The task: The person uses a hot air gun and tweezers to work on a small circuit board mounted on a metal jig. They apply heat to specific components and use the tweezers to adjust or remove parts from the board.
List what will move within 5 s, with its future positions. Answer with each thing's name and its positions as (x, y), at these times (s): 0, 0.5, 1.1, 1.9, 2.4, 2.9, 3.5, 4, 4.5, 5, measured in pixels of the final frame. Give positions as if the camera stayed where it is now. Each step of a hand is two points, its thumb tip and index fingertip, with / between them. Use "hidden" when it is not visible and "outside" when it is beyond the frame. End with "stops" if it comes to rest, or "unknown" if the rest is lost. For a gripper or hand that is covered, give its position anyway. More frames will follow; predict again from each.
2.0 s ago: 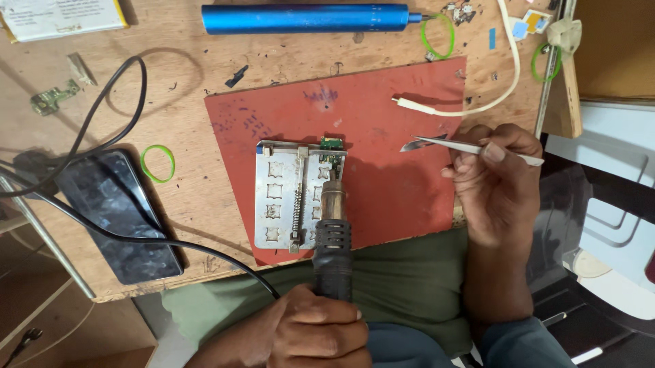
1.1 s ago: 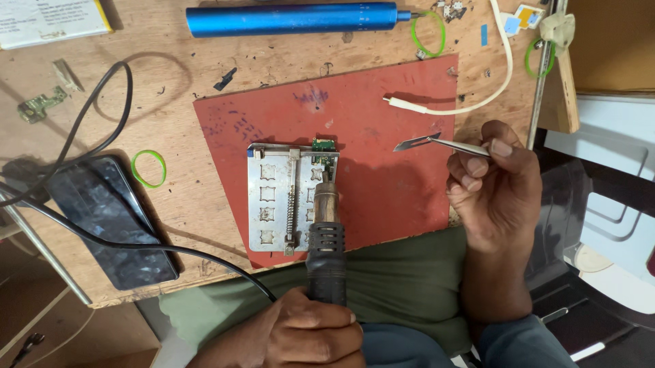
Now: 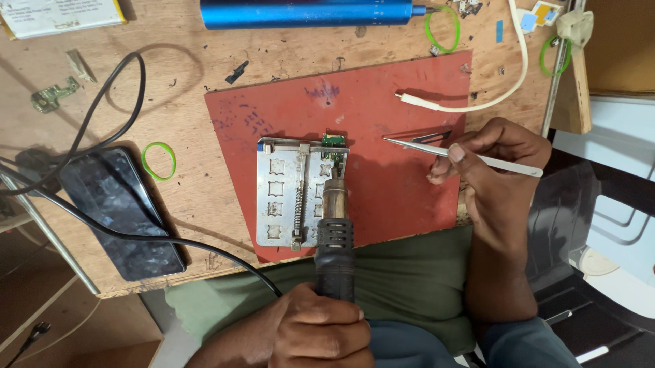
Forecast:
black hot air gun: (335, 248) (334, 248) (321, 257) (283, 309) (287, 302) (294, 305) (293, 312) (284, 322) (318, 292) (319, 276)
metal tweezers: (463, 156) (469, 152) (494, 136) (463, 112) (445, 98) stops
blue soldering iron: hidden hidden hidden hidden hidden (512, 202) (496, 190) (487, 214) (478, 239) (616, 306)
left hand: (355, 322)/(357, 343) (363, 328)/(363, 346) (338, 324)/(334, 336) outside outside (307, 347)/(311, 343) (313, 351)/(313, 346) outside outside outside
right hand: (454, 144)/(467, 159) (461, 139)/(472, 158) (481, 140)/(490, 132) unknown

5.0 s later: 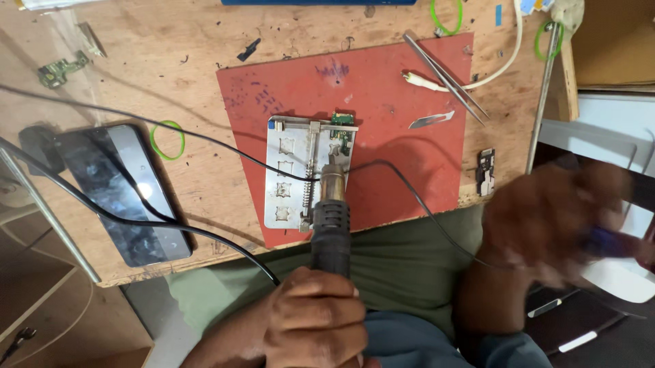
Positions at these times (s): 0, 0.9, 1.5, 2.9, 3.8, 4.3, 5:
black hot air gun: (331, 232) (332, 230) (331, 231) (335, 232) (336, 233) (337, 232) (333, 251)
blue soldering iron: (604, 243) (453, 141) (440, 145) (441, 147) (441, 146) (443, 146) (536, 317)
left hand: (380, 337)/(366, 335) (357, 328)/(357, 336) (356, 313)/(358, 331) (359, 310)/(354, 327) (363, 296)/(358, 328) (367, 291)/(358, 323) (353, 322)/(350, 337)
right hand: (615, 240)/(610, 214) (430, 143)/(442, 134) (417, 151)/(426, 139) (418, 151)/(426, 140) (420, 148)/(426, 139) (419, 148)/(427, 138) (539, 323)/(508, 290)

